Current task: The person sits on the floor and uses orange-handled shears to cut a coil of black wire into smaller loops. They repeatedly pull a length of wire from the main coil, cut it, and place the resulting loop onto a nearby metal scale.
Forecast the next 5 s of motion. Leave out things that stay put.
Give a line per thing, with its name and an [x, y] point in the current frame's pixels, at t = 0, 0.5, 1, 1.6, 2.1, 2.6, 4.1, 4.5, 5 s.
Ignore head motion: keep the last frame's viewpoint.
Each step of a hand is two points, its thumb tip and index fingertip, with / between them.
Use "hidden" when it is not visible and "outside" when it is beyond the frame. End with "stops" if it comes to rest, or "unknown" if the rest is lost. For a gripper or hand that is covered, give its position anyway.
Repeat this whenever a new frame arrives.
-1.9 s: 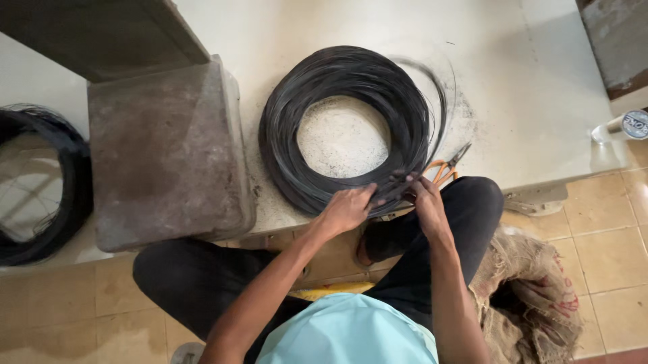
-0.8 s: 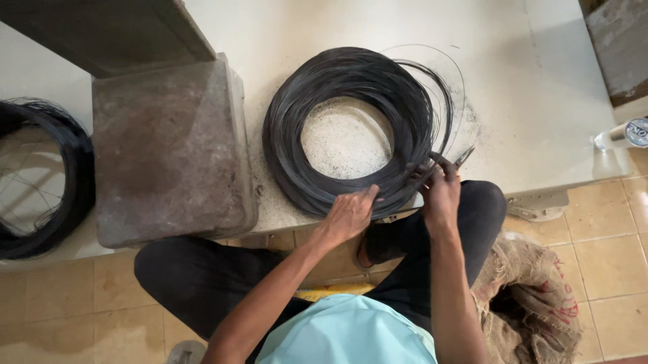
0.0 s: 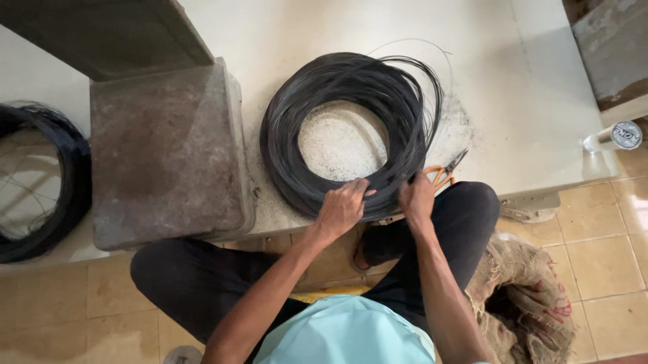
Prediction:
thin bundle of black wire loops: [363, 134] [366, 137] [363, 134] [367, 133] [367, 133] [370, 149] [346, 144] [342, 140] [342, 147]
left hand: [367, 196]/[367, 188] [366, 201]/[369, 185] [363, 201]/[365, 188] [367, 207]/[369, 184] [320, 162]/[306, 150] [321, 133]/[291, 114] [275, 127]/[278, 132] [260, 133]/[300, 154] [254, 148]/[275, 155]
right hand: [406, 178]/[410, 176] [411, 159]/[411, 163] [409, 178]/[410, 173] [447, 141]/[423, 145] [433, 151]/[423, 167] [445, 171]/[436, 190] [348, 225]/[338, 198] [348, 223]/[347, 204] [421, 176]/[398, 180]

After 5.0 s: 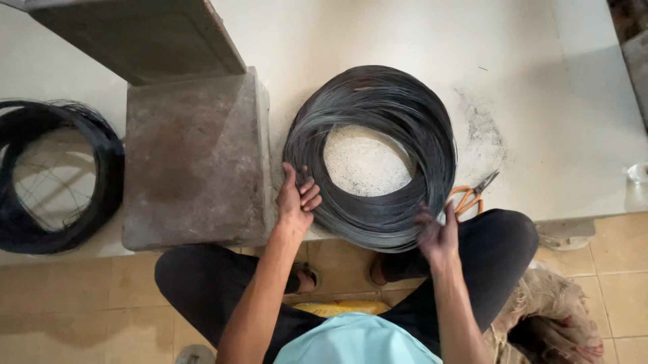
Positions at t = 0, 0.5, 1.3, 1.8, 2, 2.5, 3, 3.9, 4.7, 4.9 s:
thin bundle of black wire loops: [371, 167] [389, 158] [329, 142] [215, 168] [199, 175] [179, 192] [179, 192] [192, 185] [284, 157] [348, 151]
left hand: [283, 164]/[303, 171] [289, 184]/[310, 199] [230, 170]/[236, 179] [132, 191]/[127, 190] [120, 192]/[112, 191] [163, 221]/[163, 212] [237, 270]/[241, 263] [146, 182]/[108, 182] [184, 156]/[183, 158] [261, 146]/[254, 148]
right hand: [451, 199]/[425, 202] [491, 173]/[473, 188] [445, 145]/[423, 166] [304, 159]/[306, 161] [279, 172]/[284, 172] [280, 198]/[295, 200] [295, 224]/[295, 243] [243, 174]/[262, 169] [381, 147]/[384, 150] [447, 148]/[450, 145]

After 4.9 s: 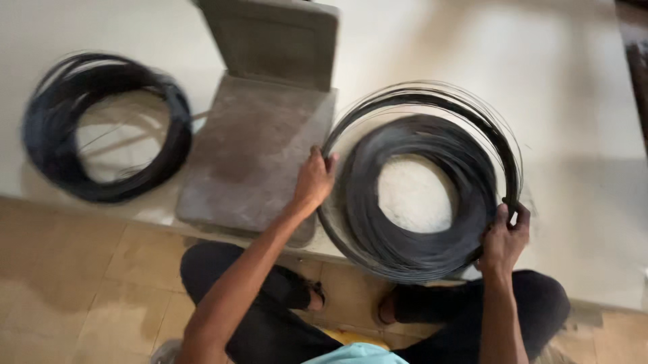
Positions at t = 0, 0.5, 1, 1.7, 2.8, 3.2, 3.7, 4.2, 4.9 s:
thin bundle of black wire loops: [417, 182] [452, 205] [458, 213] [426, 212] [448, 191] [434, 203] [456, 189] stops
left hand: [334, 155]/[323, 156] [399, 196]/[367, 183] [400, 209]/[378, 181] [375, 175]/[374, 184] [384, 165]/[364, 155] [380, 166]/[370, 161] [382, 156]/[370, 149] [381, 157]/[370, 153] [389, 155]/[380, 155]
right hand: [506, 205]/[508, 203] [540, 229]/[541, 226] [546, 241]/[548, 236] [492, 244]/[493, 251] [509, 222]/[513, 227] [492, 234]/[494, 239] [522, 229]/[518, 229] [531, 224]/[532, 223] [526, 213]/[525, 211]

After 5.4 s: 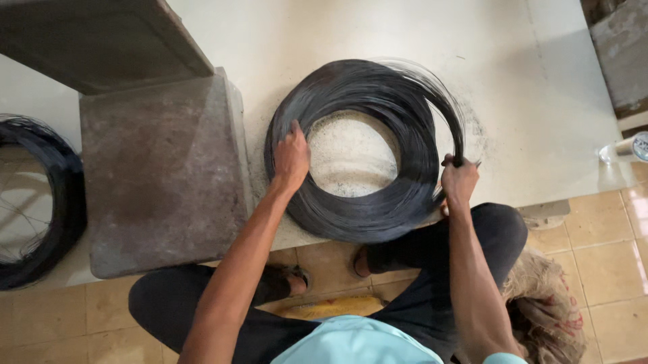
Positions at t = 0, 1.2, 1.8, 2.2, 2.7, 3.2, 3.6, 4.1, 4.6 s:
thin bundle of black wire loops: [375, 153] [377, 151] [378, 149] [379, 145] [375, 153] [361, 165] [363, 165] [374, 167] [387, 166]
left hand: [302, 141]/[294, 123] [293, 129]/[286, 119] [294, 130]/[288, 120] [303, 128]/[291, 124] [296, 136]/[284, 131] [306, 145]/[288, 137] [296, 163]/[295, 161] [298, 159]/[285, 150] [312, 171]/[291, 145]
right hand: [448, 155]/[444, 161] [456, 156]/[457, 158] [449, 158]/[445, 154] [456, 153]/[455, 159] [447, 143]/[441, 152] [431, 157]/[427, 169] [438, 156]/[435, 166] [447, 158]/[441, 158] [466, 158]/[466, 155]

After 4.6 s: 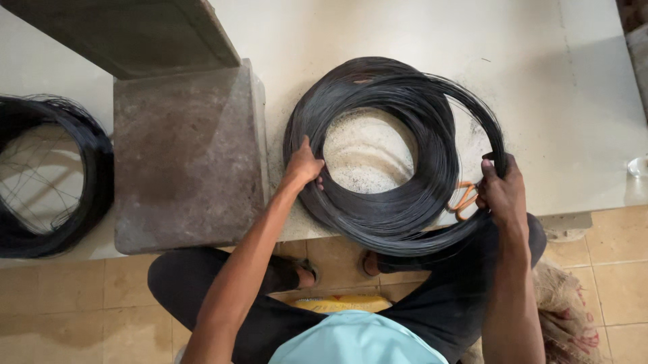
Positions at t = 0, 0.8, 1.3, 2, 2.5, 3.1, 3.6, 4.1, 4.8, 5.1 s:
thin bundle of black wire loops: [405, 165] [400, 155] [388, 144] [400, 133] [382, 167] [372, 176] [378, 167] [379, 162] [387, 151] [389, 149]
left hand: [329, 165]/[310, 139] [327, 140]/[326, 139] [324, 135]/[323, 129] [306, 126]/[310, 127] [297, 133]/[298, 132] [305, 139]/[297, 134] [307, 135]/[299, 129] [305, 137]/[301, 133] [320, 133]/[317, 129] [319, 133]/[317, 130]
right hand: [486, 160]/[486, 157] [458, 162]/[480, 166] [446, 168]/[463, 168] [478, 157]/[470, 170] [460, 188]/[453, 203] [422, 203]/[445, 204] [444, 183]/[455, 187] [445, 180]/[452, 184] [451, 167]/[466, 165] [463, 166]/[466, 167]

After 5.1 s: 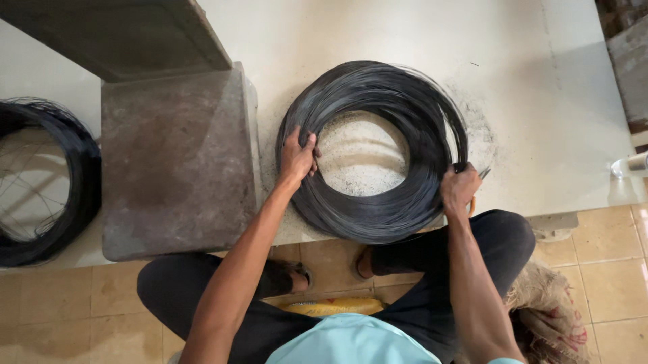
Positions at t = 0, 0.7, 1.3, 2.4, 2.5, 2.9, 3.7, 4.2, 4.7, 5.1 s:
thin bundle of black wire loops: [382, 151] [389, 148] [394, 141] [400, 136] [404, 134] [397, 137] [393, 134] [392, 132] [402, 125] [406, 125]
left hand: [312, 135]/[310, 131] [305, 134]/[294, 127] [308, 134]/[297, 127] [316, 125]/[314, 123] [319, 122]/[317, 122] [315, 116]/[309, 116] [310, 119]/[302, 109] [308, 117]/[302, 109] [312, 111]/[314, 108] [321, 108]/[318, 105]
right hand: [455, 166]/[457, 168] [459, 167]/[465, 168] [470, 162]/[467, 161] [471, 160]/[468, 155] [472, 159]/[470, 155] [464, 154]/[462, 153] [453, 162]/[454, 157] [461, 164]/[462, 161] [466, 157]/[465, 153] [468, 158]/[468, 151]

